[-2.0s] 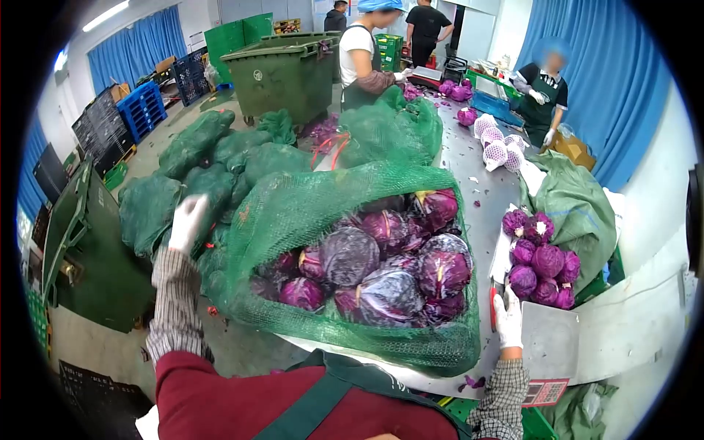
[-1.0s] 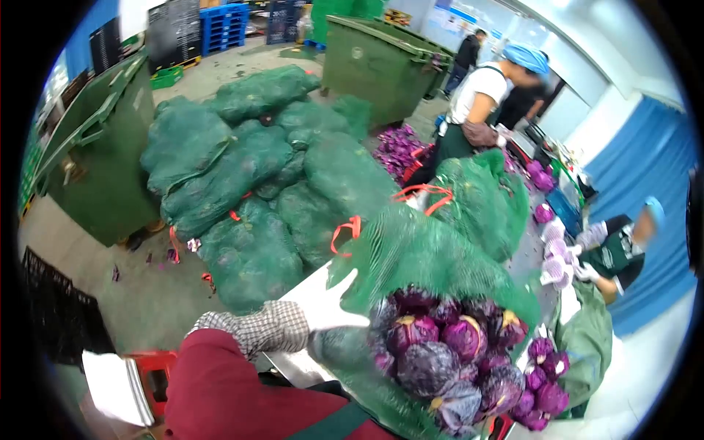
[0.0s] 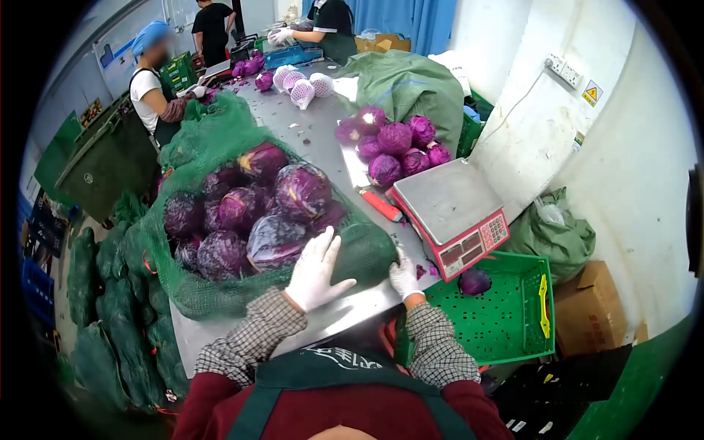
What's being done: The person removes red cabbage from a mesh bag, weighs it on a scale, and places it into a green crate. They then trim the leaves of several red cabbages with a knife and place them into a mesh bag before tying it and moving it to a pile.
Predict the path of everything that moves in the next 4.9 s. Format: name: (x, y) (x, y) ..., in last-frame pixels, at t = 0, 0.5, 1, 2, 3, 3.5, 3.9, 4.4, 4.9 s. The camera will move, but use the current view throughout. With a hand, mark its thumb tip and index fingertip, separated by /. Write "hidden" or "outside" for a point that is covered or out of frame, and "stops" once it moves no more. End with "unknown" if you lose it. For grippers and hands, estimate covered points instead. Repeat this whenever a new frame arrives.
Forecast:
green mesh bag of red cabbages: (262, 225) (273, 212) (264, 215) (256, 232) (265, 226) stops
curved knife: (396, 249) (393, 251) (397, 243) (390, 225) (410, 227) (411, 247) (442, 309) (428, 316) (438, 294)
red cabbage: hidden hidden hidden (371, 249) (371, 249) (363, 267) (369, 256) (376, 254) (387, 302)
green plastic crate: (484, 310) (484, 310) (484, 310) (484, 310) (484, 310) (484, 310) (484, 314) (471, 316) (479, 313)
left hand: (344, 283)/(331, 238) (305, 259)/(308, 253) (340, 271)/(341, 265) (248, 309)/(237, 289) (364, 268)/(353, 239) (362, 297)/(370, 257) (368, 272)/(386, 239) (368, 271)/(384, 228) (387, 323)/(392, 269)
right hand: (394, 264)/(396, 248) (400, 259)/(396, 249) (400, 255)/(399, 243) (383, 260)/(389, 250) (398, 251)/(403, 244) (402, 266)/(411, 261) (429, 309)/(426, 313) (409, 317)/(408, 318) (420, 301)/(418, 293)

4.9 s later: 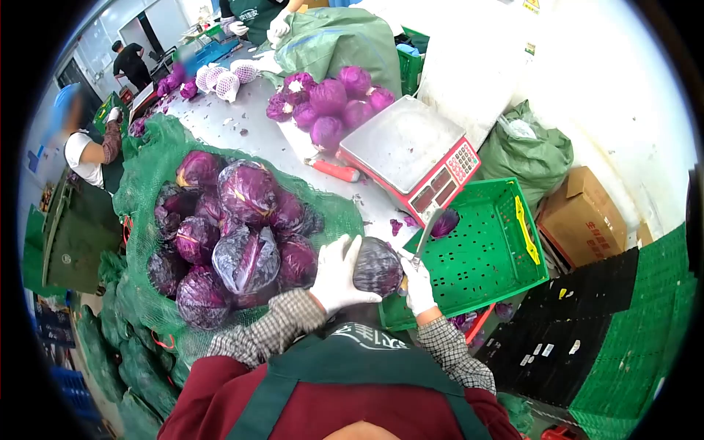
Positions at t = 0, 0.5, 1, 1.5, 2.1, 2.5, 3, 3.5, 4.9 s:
curved knife: (420, 246) (419, 245) (408, 256) (393, 274) (388, 260) (400, 261) (394, 255) (407, 244) (417, 251)
red cabbage: (373, 267) (383, 235) (357, 260) (357, 261) (362, 262) (377, 259) (361, 261) (358, 276) (363, 275)
cabbage stem end: hidden hidden hidden hidden hidden hidden (379, 248) (398, 244) (464, 271)
left hand: (374, 296)/(359, 238) (369, 251)/(347, 208) (365, 288)/(348, 228) (368, 281)/(355, 224) (371, 270)/(356, 217) (382, 276)/(369, 222) (361, 296)/(340, 235) (359, 311)/(348, 251) (368, 305)/(354, 246)
right hand: (403, 260)/(399, 251) (395, 263)/(398, 241) (403, 285)/(406, 278) (390, 294)/(396, 285) (396, 271)/(399, 269) (400, 274)/(408, 267) (398, 267)/(393, 243) (398, 272)/(395, 258) (402, 275)/(406, 267)

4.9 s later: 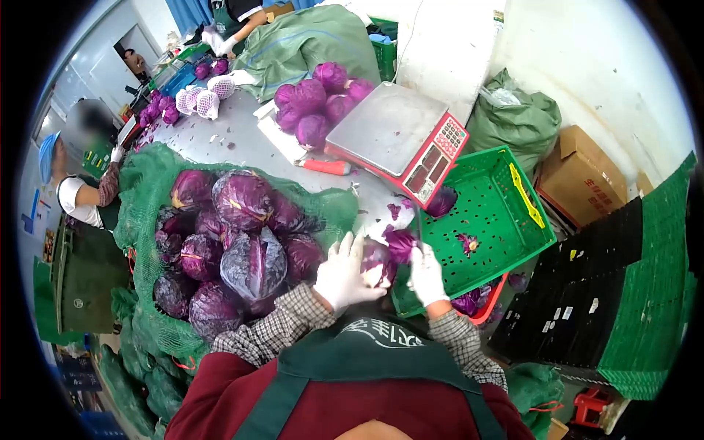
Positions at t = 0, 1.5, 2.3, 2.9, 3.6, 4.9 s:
curved knife: (419, 231) (455, 233) (382, 224) (416, 212) (384, 217) (398, 221)
red cabbage: (371, 265) (368, 234) (374, 251) (367, 254) (376, 233) (371, 234)
left hand: (379, 291)/(355, 235) (355, 210)/(358, 220) (381, 277)/(373, 224) (362, 285)/(360, 237) (383, 263)/(368, 206) (376, 257)/(355, 209)
right hand: (408, 257)/(411, 249) (436, 263)/(438, 257) (391, 247)/(395, 228) (412, 233)/(416, 228) (389, 245)/(394, 231) (388, 243)/(396, 230)

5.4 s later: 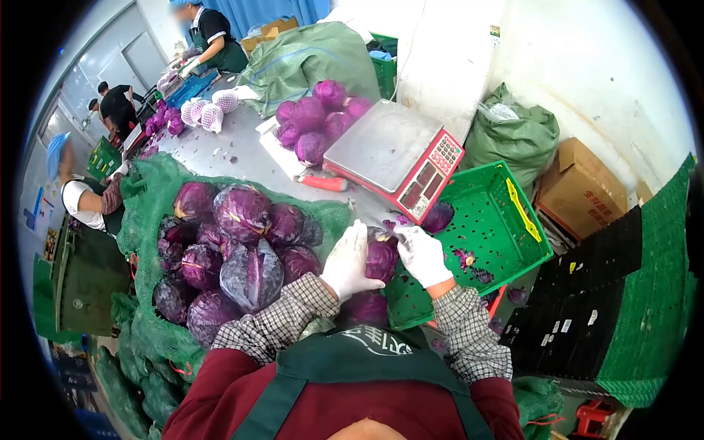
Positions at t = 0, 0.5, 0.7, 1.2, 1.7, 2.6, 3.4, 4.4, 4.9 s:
curved knife: (380, 229) (449, 242) (390, 237) (448, 249) (380, 230) (387, 250) (399, 237) (412, 242) (396, 240)
red cabbage: (374, 255) (361, 255) (366, 247) (354, 241) (357, 244) (370, 252) (368, 259) (362, 266) (380, 261)
left hand: (379, 281)/(362, 224) (362, 284)/(344, 226) (370, 273)/(349, 219) (358, 246)/(346, 216) (362, 251)/(344, 217) (366, 279)/(360, 220) (363, 288)/(347, 226) (367, 288)/(336, 239) (390, 291)/(362, 232)
right hand: (400, 241)/(399, 232) (436, 264)/(442, 253) (384, 260)/(394, 238) (432, 268)/(439, 258) (376, 255)/(383, 251) (392, 267)/(394, 252) (388, 257)/(392, 247) (412, 257)/(413, 257) (402, 264)/(407, 242)

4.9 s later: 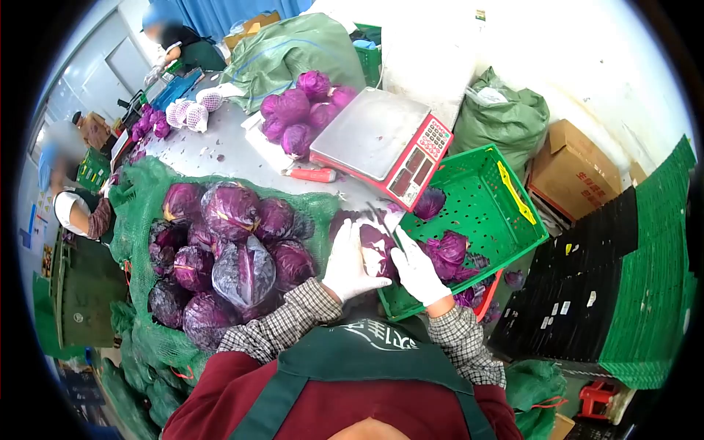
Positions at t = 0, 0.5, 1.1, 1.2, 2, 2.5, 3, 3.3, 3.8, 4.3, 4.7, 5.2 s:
curved knife: (387, 229) (398, 216) (361, 237) (354, 237) (371, 227) (429, 227) (362, 236) (450, 223) (388, 230) (392, 221) (409, 214) (378, 231)
red cabbage: (372, 251) (373, 258) (368, 262) (368, 266) (362, 262) (356, 253) (362, 250) (358, 241) (373, 245) (374, 238) (381, 246) (359, 249)
left hand: (384, 281)/(352, 222) (383, 287)/(357, 233) (373, 294)/(356, 238) (374, 295)/(357, 239) (359, 299)/(342, 240) (364, 282)/(330, 225) (352, 280)/(351, 215) (360, 272)/(330, 213) (385, 275)/(352, 214) (393, 266)/(361, 213) (377, 283)/(353, 240) (379, 279)/(350, 223)
right hand: (395, 253)/(399, 230) (400, 232)/(402, 227) (374, 267)/(378, 236) (372, 262)/(370, 240) (376, 249)/(385, 253) (427, 254)/(429, 238) (387, 251)/(380, 242) (440, 247)/(442, 240) (390, 256)/(401, 232) (394, 246)/(399, 225) (412, 235)/(412, 224) (386, 255)/(390, 241)

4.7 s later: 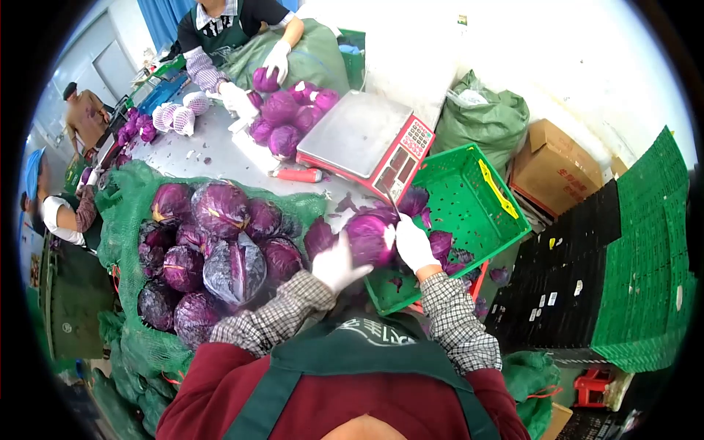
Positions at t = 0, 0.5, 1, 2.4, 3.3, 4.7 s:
curved knife: (395, 209) (365, 226) (388, 231) (356, 228) (357, 218) (403, 212)
red cabbage: (368, 240) (349, 242) (337, 256) (354, 253) (340, 253) (316, 215)
left hand: (367, 276)/(342, 235) (369, 271)/(339, 217) (347, 287)/(322, 239) (368, 279)/(346, 229) (346, 276)/(334, 228) (293, 206)/(302, 194)
right hand: (398, 228)/(398, 218) (374, 249)/(378, 236) (388, 249)/(390, 244) (370, 245)/(378, 230) (359, 238)/(361, 240) (397, 238)/(400, 222)

